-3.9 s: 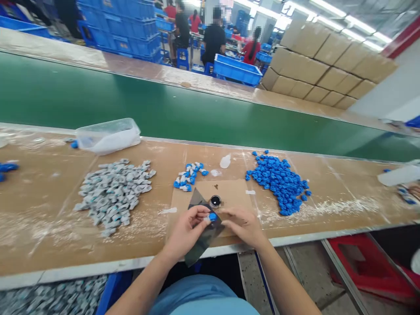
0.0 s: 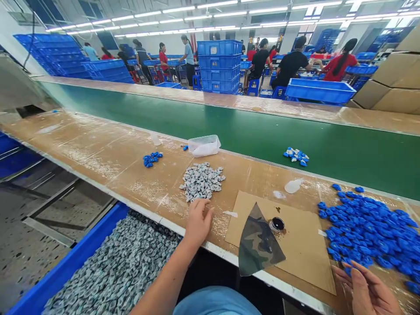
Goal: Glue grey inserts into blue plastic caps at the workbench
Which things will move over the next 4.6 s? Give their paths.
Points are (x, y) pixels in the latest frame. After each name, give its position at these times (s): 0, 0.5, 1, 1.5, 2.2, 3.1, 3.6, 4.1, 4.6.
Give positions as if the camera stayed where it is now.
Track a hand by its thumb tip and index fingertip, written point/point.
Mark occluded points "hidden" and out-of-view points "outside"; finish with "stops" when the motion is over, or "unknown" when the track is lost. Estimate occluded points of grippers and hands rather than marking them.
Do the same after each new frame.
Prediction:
blue plastic cap: (347, 263) (312, 246) (286, 226) (287, 228) (273, 243) (259, 185) stops
grey insert: hidden hidden (223, 218) (255, 231) (266, 244) (255, 184) stops
blue plastic cap: hidden hidden hidden hidden hidden (345, 270) (341, 261) (303, 233) (284, 226)
left hand: (211, 209)/(214, 205) (204, 210)/(208, 206) (225, 219)/(226, 216) (257, 236)/(255, 230) (270, 245)/(270, 236) (247, 199)/(251, 190) (207, 204)/(210, 202) (209, 205)/(210, 206) (212, 209)/(215, 206)
right hand: (348, 270)/(345, 261) (309, 246)/(303, 236) (290, 229)/(282, 222) (289, 231)/(282, 224) (275, 248)/(270, 244) (341, 272)/(337, 265) (337, 263)/(337, 255) (301, 238)/(299, 229) (287, 229)/(280, 223)

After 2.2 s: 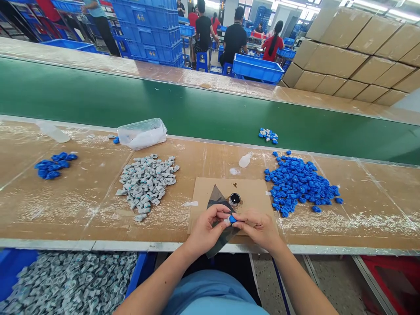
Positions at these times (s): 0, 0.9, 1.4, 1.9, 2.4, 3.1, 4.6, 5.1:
blue plastic cap: (232, 219) (215, 167) stops
grey insert: (227, 221) (212, 168) stops
blue plastic cap: hidden (284, 216) (280, 212) (254, 202) (240, 199) (230, 216) (236, 227) (238, 235)
grey insert: hidden hidden hidden hidden (165, 205) (223, 216) (231, 228) (234, 236)
left hand: (230, 221)/(229, 213) (206, 184)/(209, 175) (160, 203)/(165, 200) (163, 204)/(165, 205) (166, 207)/(170, 203) (225, 219)/(223, 211) (233, 230)/(230, 240) (235, 238)/(234, 248)
right hand: (234, 223)/(230, 221) (282, 219)/(279, 214) (279, 214)/(279, 208) (254, 206)/(252, 199) (243, 201)/(237, 198) (232, 220)/(228, 214) (239, 231)/(235, 224) (240, 239)/(235, 234)

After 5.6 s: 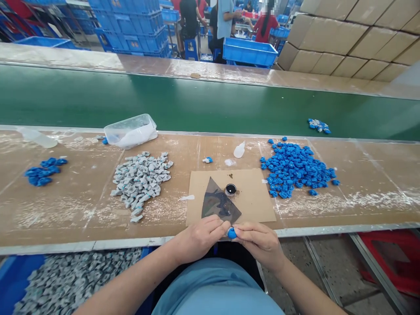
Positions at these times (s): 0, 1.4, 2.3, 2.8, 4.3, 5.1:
blue plastic cap: (232, 233) (204, 163) (204, 163) (204, 163) hidden hidden
blue plastic cap: hidden (276, 197) (234, 190) (232, 199) (205, 169) (205, 169)
grey insert: hidden hidden (196, 206) (208, 204) (197, 167) (197, 167)
left hand: (223, 234)/(235, 230) (164, 191)/(165, 189) (211, 205)/(210, 202) (220, 207)/(218, 199) (199, 188)/(203, 178) (160, 189)/(167, 188)
right hand: (238, 239)/(231, 236) (276, 197)/(274, 194) (239, 191)/(234, 188) (237, 201)/(233, 196) (271, 191)/(269, 189) (266, 192)/(267, 190)

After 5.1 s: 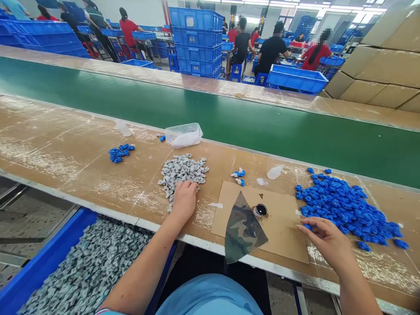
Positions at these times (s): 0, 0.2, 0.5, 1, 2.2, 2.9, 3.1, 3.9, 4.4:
blue plastic cap: (307, 227) (298, 222) (279, 215) (266, 211) (255, 231) (238, 178) hidden hidden hidden
grey insert: hidden (203, 191) (239, 217) (242, 220) (250, 231) hidden hidden hidden hidden
blue plastic cap: hidden hidden hidden hidden hidden (317, 228) (317, 228) (303, 224) (272, 212)
grey insert: hidden hidden hidden hidden hidden hidden hidden (202, 193) (242, 219)
left hand: (193, 189)/(198, 190) (202, 194)/(205, 194) (237, 219)/(238, 217) (243, 222)/(244, 220) (255, 232)/(252, 227) (236, 186)/(237, 178) (227, 200)/(231, 193) (202, 197)/(204, 193) (244, 222)/(245, 219)
right hand: (299, 224)/(300, 222) (291, 221)/(291, 219) (278, 219)/(275, 211) (268, 214)/(263, 210) (258, 235)/(252, 229) (319, 228)/(311, 224) (313, 227)/(310, 226) (295, 223)/(293, 220) (272, 216)/(267, 208)

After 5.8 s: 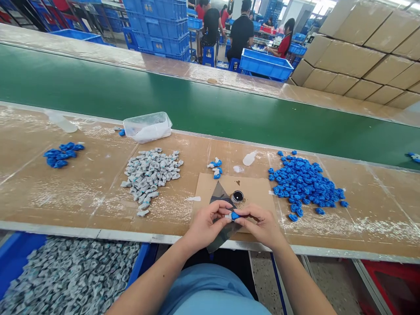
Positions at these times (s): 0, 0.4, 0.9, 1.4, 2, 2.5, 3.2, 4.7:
blue plastic cap: (235, 215) (235, 221) (218, 194) (211, 168) hidden hidden hidden hidden
grey insert: (229, 217) (230, 223) (214, 195) hidden hidden hidden hidden hidden
blue plastic cap: hidden hidden hidden (296, 218) (292, 215) (255, 202) (244, 198) (232, 221)
grey insert: hidden hidden hidden hidden hidden (223, 210) (225, 209) (228, 221)
left hand: (230, 219)/(232, 209) (232, 224)/(235, 215) (219, 198)/(216, 192) (205, 177)/(208, 168) (177, 175)/(184, 173) (225, 210)/(228, 207) (224, 212)/(229, 210) (233, 224)/(231, 213)
right hand: (235, 219)/(232, 216) (236, 225)/(231, 223) (280, 213)/(274, 210) (290, 214)/(289, 214) (288, 216)/(288, 211) (256, 206)/(253, 199) (247, 200)/(240, 195) (233, 222)/(227, 223)

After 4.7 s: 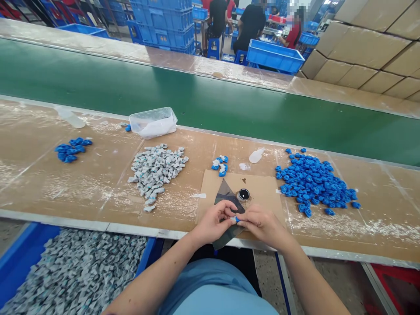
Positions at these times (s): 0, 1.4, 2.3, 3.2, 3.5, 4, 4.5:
blue plastic cap: hidden (306, 207) (259, 198) (249, 196) (244, 203) (237, 219) (239, 209)
grey insert: hidden hidden (222, 204) (226, 205) (230, 206) (233, 220) (233, 211)
left hand: (238, 222)/(236, 211) (186, 184)/(189, 175) (223, 204)/(226, 202) (229, 209)/(229, 203) (232, 211)/(231, 203) (232, 221)/(238, 210) (237, 211)/(236, 201)
right hand: (239, 221)/(233, 222) (297, 201)/(300, 206) (257, 202)/(257, 196) (252, 198)/(246, 193) (247, 207)/(242, 201) (240, 221)/(233, 218) (246, 214)/(240, 206)

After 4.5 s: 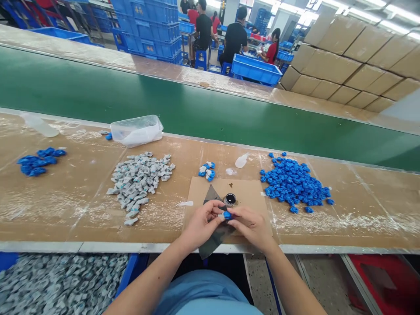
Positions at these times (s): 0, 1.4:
blue plastic cap: (227, 214) (227, 177)
grey insert: (222, 216) (229, 173)
left hand: (224, 216)/(224, 207) (138, 220)/(141, 215)
right hand: (233, 218)/(228, 211) (271, 200)/(270, 201)

